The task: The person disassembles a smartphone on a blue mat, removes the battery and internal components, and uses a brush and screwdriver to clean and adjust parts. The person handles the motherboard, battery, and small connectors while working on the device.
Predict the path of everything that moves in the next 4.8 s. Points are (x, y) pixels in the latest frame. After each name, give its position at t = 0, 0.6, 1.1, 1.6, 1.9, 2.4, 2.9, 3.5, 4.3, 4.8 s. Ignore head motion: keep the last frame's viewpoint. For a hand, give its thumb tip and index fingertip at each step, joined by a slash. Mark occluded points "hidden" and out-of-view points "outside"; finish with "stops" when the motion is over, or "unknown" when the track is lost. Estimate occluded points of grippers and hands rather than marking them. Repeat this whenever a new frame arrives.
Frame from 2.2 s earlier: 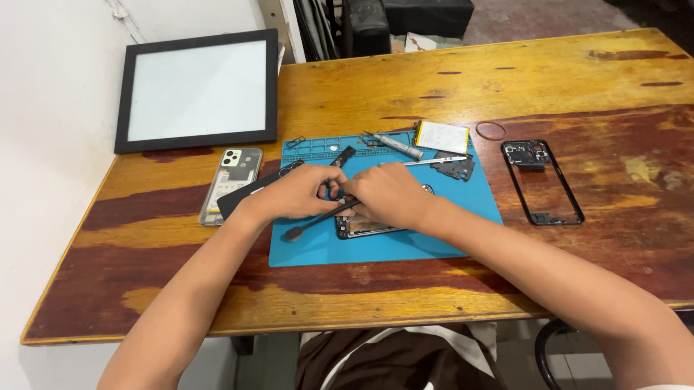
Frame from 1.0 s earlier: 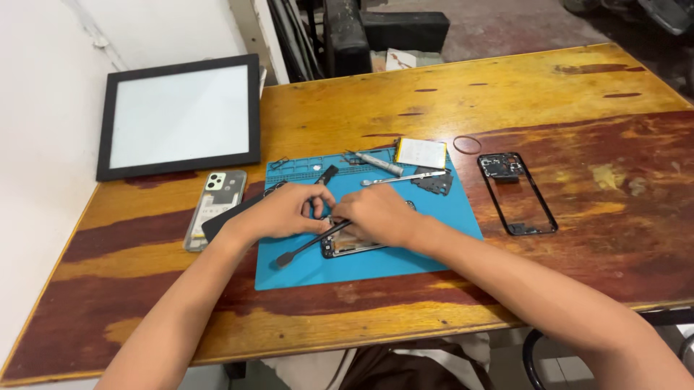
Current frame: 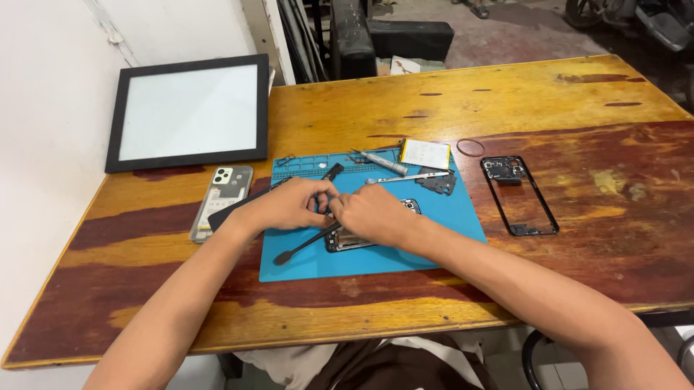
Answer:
black cleaning brush: (319, 236) (355, 214) (375, 190) (372, 200) (397, 192) (432, 185) (452, 147) (449, 164) stops
flat metal pry tool: (409, 178) (409, 178) (409, 178) (409, 178) (409, 178) (409, 178) (409, 178) (402, 172) (415, 152) (414, 149)
left hand: (330, 225)/(337, 206) (336, 224)/(338, 204) (340, 231)/(337, 206) (339, 231)/(337, 206) (338, 231)/(337, 208) (337, 230)/(336, 207) (342, 231)/(341, 203) (346, 224)/(348, 204) (348, 223)/(361, 217) (373, 248)/(390, 220)
right hand: (348, 215)/(348, 210) (351, 223)/(364, 205) (374, 191)/(390, 186) (373, 197)/(396, 203) (397, 191)/(415, 195) (432, 185)/(452, 187) (456, 152)/(462, 146) (421, 185)/(413, 176) (424, 172)/(423, 162) (406, 162)/(408, 163)

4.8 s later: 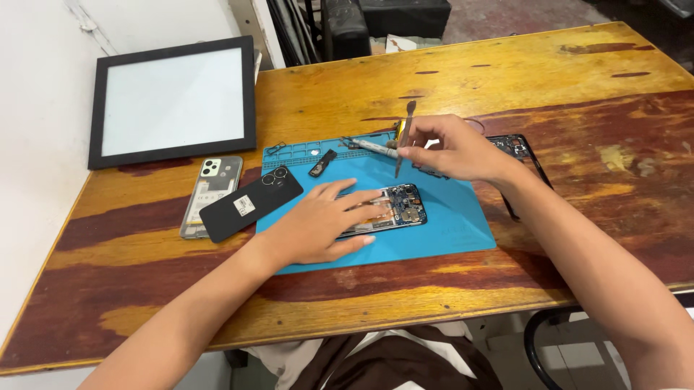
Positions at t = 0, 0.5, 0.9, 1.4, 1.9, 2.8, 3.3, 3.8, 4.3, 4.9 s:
black cleaning brush: (446, 154) (446, 154) (446, 154) (446, 154) (446, 154) (440, 154) (434, 161) (444, 155) (425, 182) (438, 173)
flat metal pry tool: (404, 139) (394, 147) (390, 151) (388, 154) (392, 144) (416, 137) (434, 145) (433, 141) (418, 183) (426, 172)
opened smartphone with exposed circuit board: (373, 212) (354, 216) stops
silver precision screwdriver: (375, 148) (375, 148) (375, 148) (375, 148) (375, 148) (375, 148) (375, 148) (370, 157) stops
left hand: (368, 241)/(386, 212) (353, 247)/(360, 226) (355, 247)/(357, 224) (356, 243)/(357, 223) (357, 243)/(359, 223) (359, 244)/(362, 222) (360, 244)/(362, 221) (359, 245)/(359, 225) (360, 246)/(360, 227) (358, 240)/(363, 224)
right hand: (401, 150)/(404, 152) (389, 151)/(389, 147) (387, 152)/(389, 146) (383, 154)/(388, 150) (390, 143)/(391, 143) (404, 160)/(412, 143) (431, 158)/(432, 150) (421, 167)/(413, 155) (420, 197)/(402, 190) (437, 185)/(422, 177)

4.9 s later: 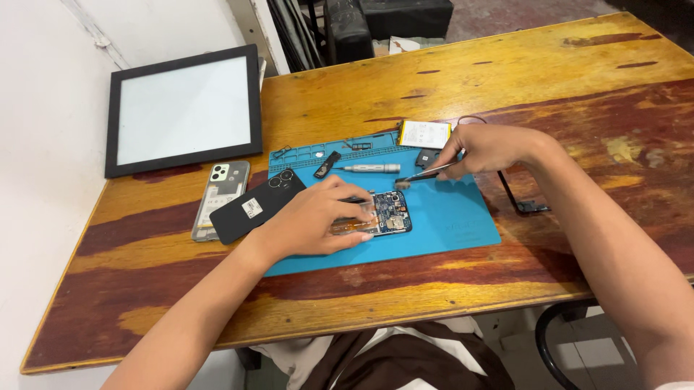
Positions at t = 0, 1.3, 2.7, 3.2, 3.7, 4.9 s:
black cleaning brush: (442, 172) hidden (446, 173) (441, 173) (432, 183) (457, 187)
flat metal pry tool: (432, 171) (403, 157) (436, 141) (438, 159) (440, 164) (452, 172)
opened smartphone with exposed circuit board: (359, 217) (354, 231) (356, 226) stops
left hand: (366, 241)/(369, 225) (367, 258)/(360, 234) (381, 259)/(390, 205) stops
right hand: (443, 184)/(428, 177) (392, 156)/(396, 173) (428, 148)/(432, 149) (440, 179)/(437, 172) (437, 191)/(422, 185) (454, 199)/(436, 192)

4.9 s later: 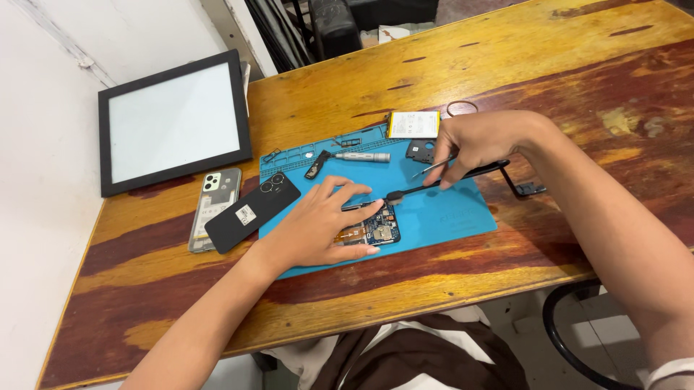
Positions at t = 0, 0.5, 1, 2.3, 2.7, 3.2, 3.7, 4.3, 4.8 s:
black cleaning brush: (447, 180) (427, 158) stops
flat metal pry tool: (440, 165) (434, 139) (403, 189) (406, 203) (407, 202) (410, 204) (409, 204) (413, 182) (412, 176)
left hand: (374, 255)/(379, 209) (375, 254)/(380, 203) (372, 257)/(378, 210) (374, 259)/(379, 222) (374, 260)/(380, 222) (373, 260)/(383, 222) (373, 260)/(381, 222) (374, 261)/(376, 205) (375, 259)/(378, 205)
right hand: (444, 192)/(426, 186) (437, 159)/(425, 147) (411, 199)/(395, 201) (412, 196)/(382, 204) (414, 198)/(384, 206) (416, 197)/(388, 206) (416, 193)/(388, 206) (421, 187)/(395, 183) (415, 185)/(404, 168)

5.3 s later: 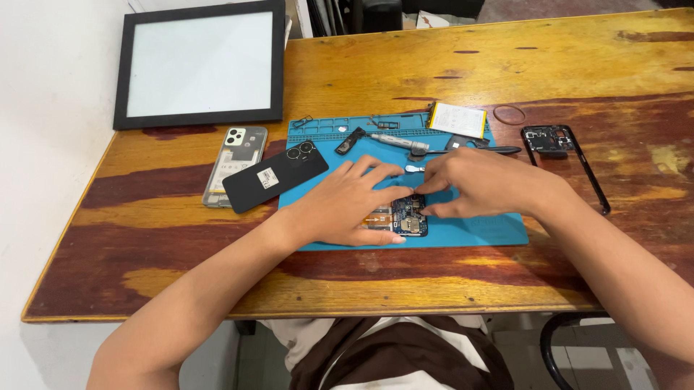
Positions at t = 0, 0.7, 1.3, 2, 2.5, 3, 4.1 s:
left hand: (397, 245)/(406, 193) (396, 243)/(393, 178) (395, 246)/(392, 180) (393, 247)/(391, 180) (391, 244)/(390, 180) (384, 193)/(385, 175) (382, 188)/(388, 178)
right hand: (430, 216)/(415, 194) (412, 226)/(428, 203) (418, 227)/(417, 195) (417, 226)/(411, 194) (408, 230)/(426, 202) (402, 205)/(402, 189) (394, 188)/(394, 182)

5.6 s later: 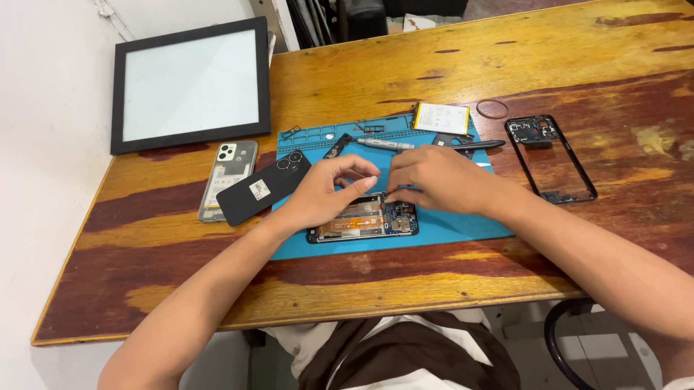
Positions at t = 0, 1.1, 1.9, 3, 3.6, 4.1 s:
left hand: (372, 184)/(377, 177) (380, 210)/(381, 195) (382, 213)/(379, 197) (379, 212)/(374, 197) (379, 212)/(376, 197) (381, 214)/(378, 201)
right hand: (391, 204)/(394, 193) (413, 202)/(398, 195) (411, 204)/(396, 196) (399, 202)/(393, 196) (407, 205)/(395, 196) (411, 204)/(395, 199)

